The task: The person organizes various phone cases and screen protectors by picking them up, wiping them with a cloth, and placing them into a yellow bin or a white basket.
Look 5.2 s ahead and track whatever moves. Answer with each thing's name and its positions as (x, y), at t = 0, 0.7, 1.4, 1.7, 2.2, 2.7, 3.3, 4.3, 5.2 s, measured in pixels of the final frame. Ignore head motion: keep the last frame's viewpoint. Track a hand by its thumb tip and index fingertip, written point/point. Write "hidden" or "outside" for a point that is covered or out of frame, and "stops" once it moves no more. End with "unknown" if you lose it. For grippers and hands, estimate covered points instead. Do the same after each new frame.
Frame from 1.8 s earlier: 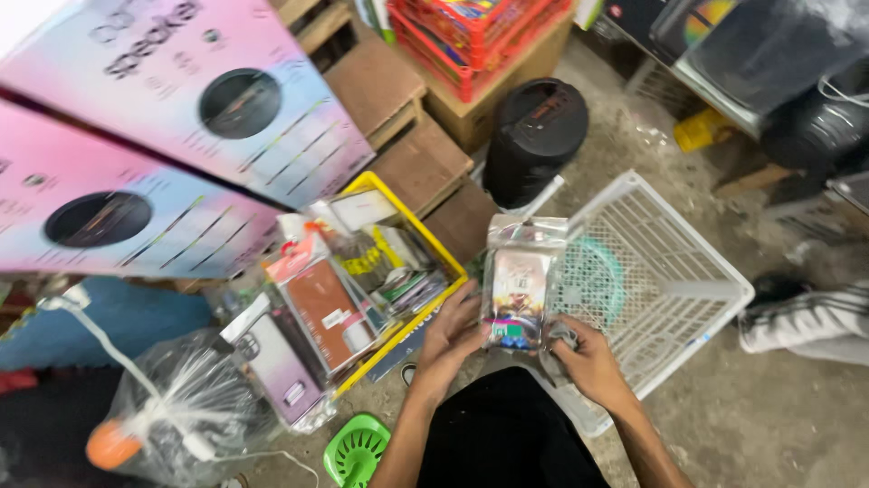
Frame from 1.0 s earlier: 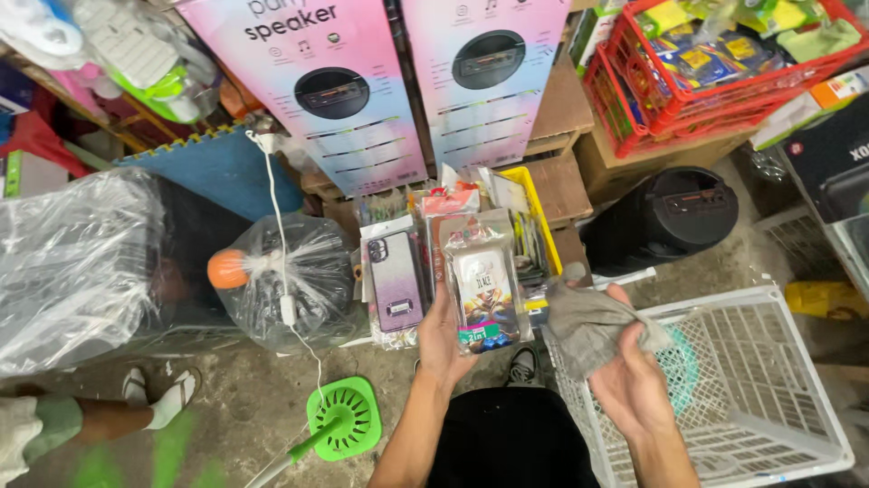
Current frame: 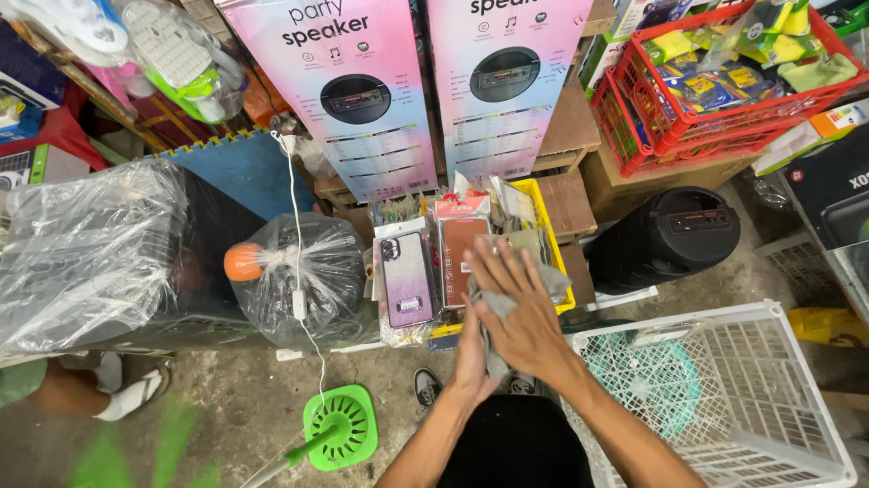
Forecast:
packaged phone case with colorful print: (492, 298) (515, 319) (515, 350) (514, 345) (515, 330) (502, 322) (460, 299) (457, 301) (490, 352)
gray cloth: (509, 301) (580, 259) (498, 297) (499, 274) (509, 244) (556, 222) (485, 278) (491, 318) (473, 284)
left hand: (465, 300)/(499, 279) (483, 307)/(500, 281) (479, 308)/(522, 302) (486, 312)/(506, 294) (482, 309)/(492, 275) (461, 317)/(481, 294) (444, 299)/(465, 281) (437, 284)/(450, 261) (459, 305)/(493, 304)
right hand: (478, 300)/(470, 250) (615, 224)/(579, 233) (500, 303)/(503, 294) (478, 291)/(484, 275) (504, 224)/(513, 258) (586, 195)/(573, 191) (476, 357)/(456, 290) (505, 356)/(491, 317) (489, 255)/(477, 239)

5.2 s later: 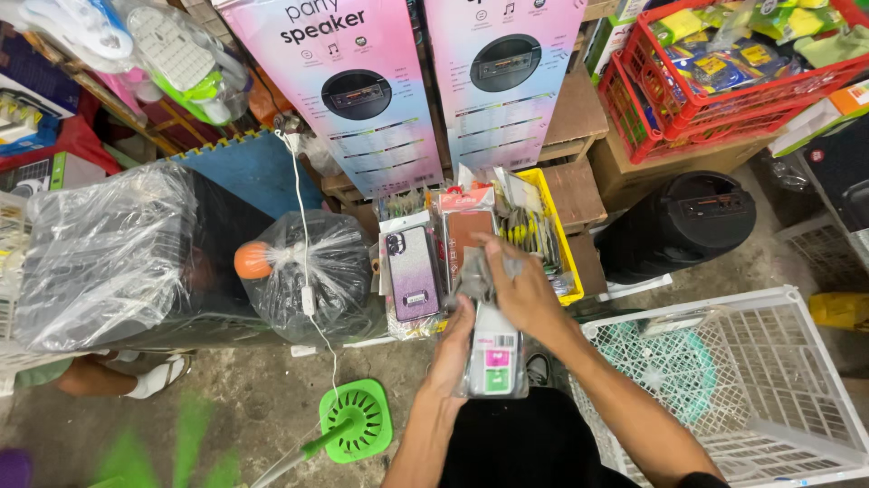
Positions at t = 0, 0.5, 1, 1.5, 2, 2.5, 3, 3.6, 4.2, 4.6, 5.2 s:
packaged phone case with colorful print: (494, 342) (491, 347) (494, 338) (473, 330) (466, 305) (444, 305) (500, 329) (492, 334) (496, 341) (468, 375) (480, 344)
gray cloth: (475, 274) (482, 273) (499, 259) (481, 255) (442, 293) (489, 363) (513, 278) (510, 288) (514, 291) (475, 339) (496, 346)
left hand: (462, 295)/(497, 293) (460, 298)/(512, 310) (470, 299)/(503, 308) (445, 292)/(466, 269) (401, 295)/(440, 283) (403, 273)/(440, 259) (501, 316)/(494, 277) (491, 320)/(487, 295) (483, 312)/(454, 273) (474, 318)/(470, 291) (475, 300)/(460, 269)
right hand: (490, 244)/(479, 229) (451, 284)/(467, 270) (507, 217)/(503, 248) (474, 308)/(479, 258) (445, 396)/(414, 338) (475, 362)/(472, 305) (536, 262)/(541, 228) (502, 284)/(500, 278) (530, 295)/(501, 287) (481, 358)/(461, 334) (493, 358)/(478, 351)

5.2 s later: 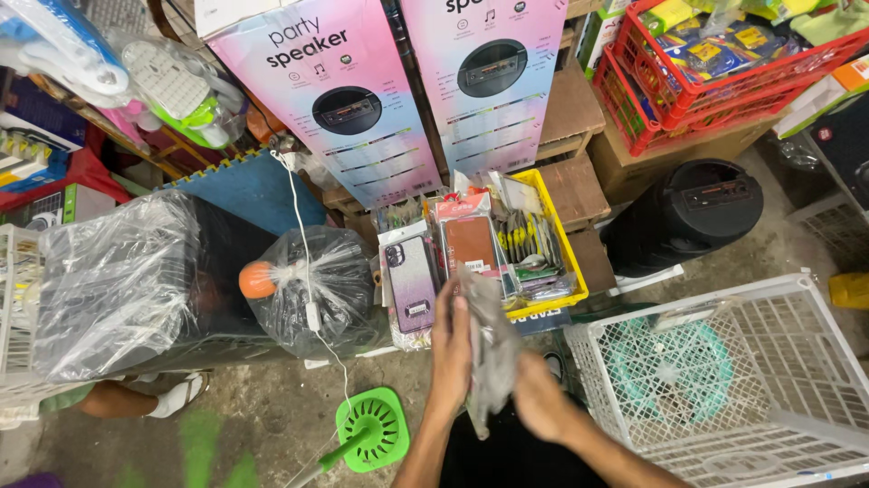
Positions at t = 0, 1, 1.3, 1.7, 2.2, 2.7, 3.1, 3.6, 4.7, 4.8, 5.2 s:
packaged phone case with colorful print: (475, 350) (492, 379) (508, 353) (555, 237) hidden hidden hidden hidden hidden hidden hidden
gray cloth: (494, 350) (523, 339) (615, 307) (625, 349) (703, 364) (678, 325) (659, 332) (675, 357) (592, 331) (535, 330) (455, 334)
packaged red and white Marlboro phone case: hidden hidden hidden hidden hidden hidden (659, 321) (695, 325) (499, 282) (493, 286) (443, 284)
left hand: (468, 306)/(452, 276) (497, 349)/(481, 294) (511, 333)/(487, 283) (558, 245)/(525, 195) (552, 246)/(548, 238) (557, 255)/(547, 219) (583, 246)/(563, 200) (607, 241)/(593, 213) (496, 293)/(487, 259) (473, 292)/(478, 265) (403, 302)/(427, 265)
right hand: (492, 363)/(477, 356) (527, 328)/(510, 321) (625, 307)/(616, 294) (651, 348)/(635, 340) (724, 360)/(713, 358) (678, 310)/(708, 304) (672, 315)/(670, 319) (688, 345)/(682, 346) (607, 328)/(588, 272) (538, 343)/(551, 274) (442, 363)/(449, 301)

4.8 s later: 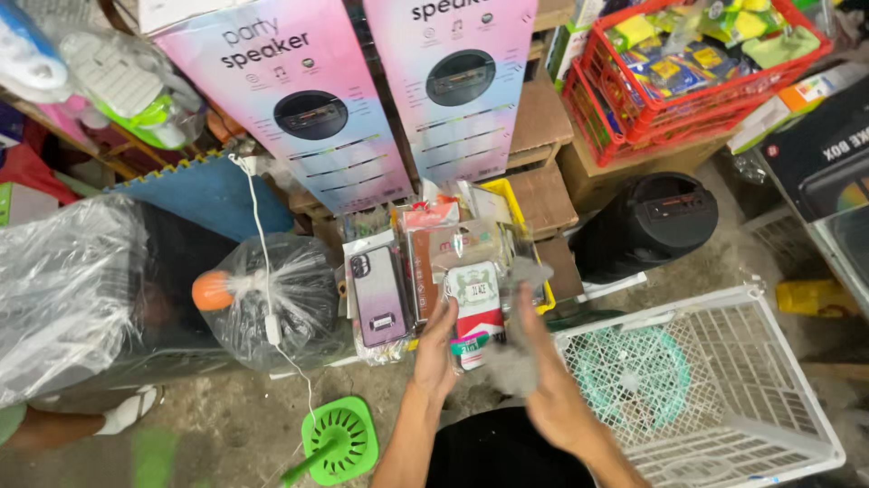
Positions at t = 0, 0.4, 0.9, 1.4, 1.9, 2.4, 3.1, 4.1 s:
gray cloth: (516, 346) (435, 349) (438, 338) (429, 309) (416, 322) (419, 305) (427, 309) (422, 319)
packaged red and white Marlboro phone case: (474, 298) (424, 296) (429, 326) (445, 345) (405, 316) (440, 362) (423, 341) hidden
left hand: (455, 304)/(459, 276) (383, 315)/(408, 276) (406, 338)/(425, 279) (415, 333)/(418, 301) (385, 326)/(425, 296) (388, 334)/(445, 303) (401, 327)/(442, 301) (386, 342)/(427, 305)
right hand: (518, 359)/(532, 289) (422, 379)/(430, 315) (429, 332)/(439, 263) (458, 308)/(418, 247) (426, 365)/(410, 301) (429, 353)/(387, 292) (444, 400)/(409, 322) (440, 402)/(395, 330)

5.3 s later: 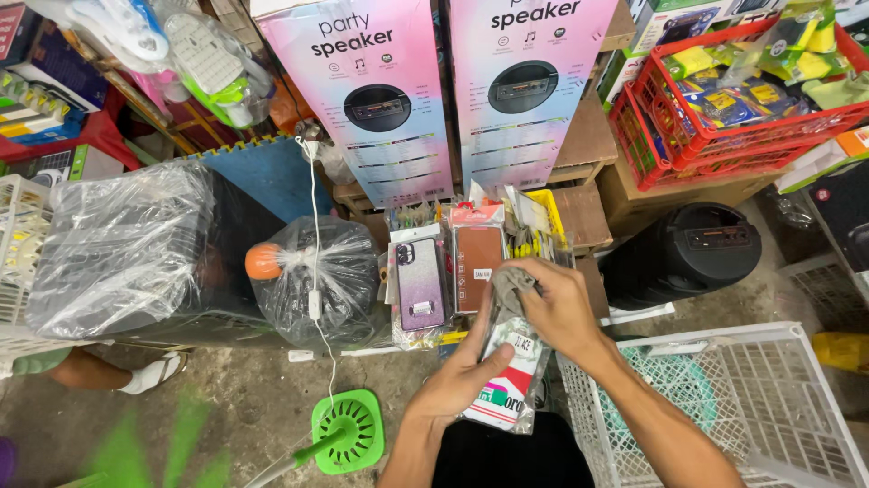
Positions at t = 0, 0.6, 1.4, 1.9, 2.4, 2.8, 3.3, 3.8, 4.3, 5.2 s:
gray cloth: (511, 289) (541, 304) (550, 294) (542, 295) (558, 319) (505, 357) (471, 349) (488, 327) (505, 296) (528, 290)
packaged red and white Marlboro phone case: (508, 363) (499, 357) (518, 360) (527, 370) (507, 323) (473, 305) (452, 293) (479, 301) (500, 352) (515, 349)
left hand: (511, 343)/(490, 286) (503, 347)/(491, 287) (519, 354)/(508, 299) (535, 357)/(522, 301) (511, 320)/(477, 267) (459, 296)/(461, 268) (414, 285)/(450, 269) (464, 298)/(498, 284) (479, 323)/(512, 315) (517, 360)/(520, 326)
right hand: (519, 285)/(503, 267) (543, 306)/(523, 293) (559, 292)/(541, 264) (538, 281)/(527, 274) (571, 309)/(544, 303) (502, 361)/(485, 345) (491, 381)/(468, 335) (494, 356)/(503, 279) (514, 281)/(507, 228) (539, 248)/(535, 269)

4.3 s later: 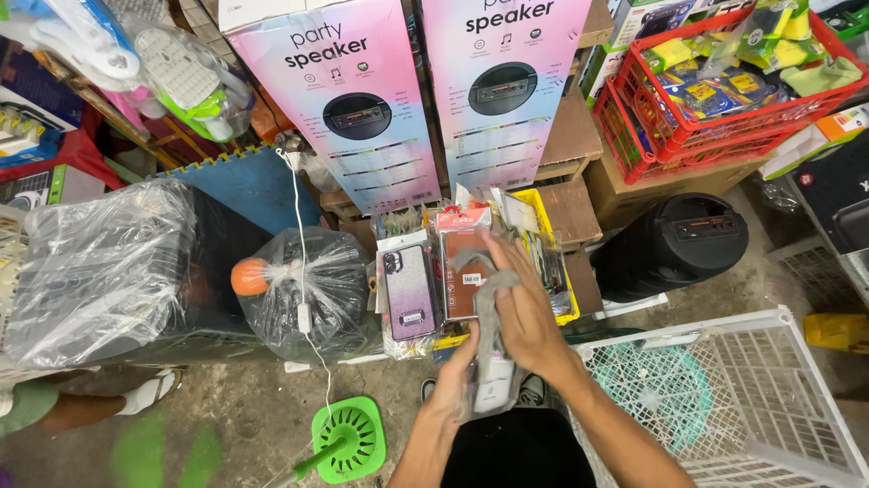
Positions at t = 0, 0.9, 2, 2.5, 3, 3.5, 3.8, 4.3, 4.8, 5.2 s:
gray cloth: (492, 301) (516, 292) (524, 351) (503, 394) (481, 305) (517, 288) (536, 351) (560, 345) (568, 329) (574, 314)
packaged red and white Marlboro phone case: (493, 355) (507, 352) (471, 307) (465, 304) (456, 311) (500, 375) (509, 370) (517, 370) (524, 366) (507, 350)
left hand: (470, 327)/(503, 317) (509, 363)/(511, 328) (471, 323)/(470, 322) (457, 316)/(453, 282) (439, 329)/(445, 283) (474, 335)/(504, 320) (524, 364)/(517, 323) (509, 364)/(505, 322) (518, 361)/(513, 317) (497, 346)/(489, 311)
right hand: (500, 285)/(491, 232) (526, 250)/(522, 270) (505, 337)/(500, 320) (492, 376)/(477, 341) (465, 377)/(461, 318) (496, 328)/(481, 270) (539, 272)/(502, 263) (521, 284)/(515, 295) (580, 251)/(572, 291) (619, 253)/(586, 278)

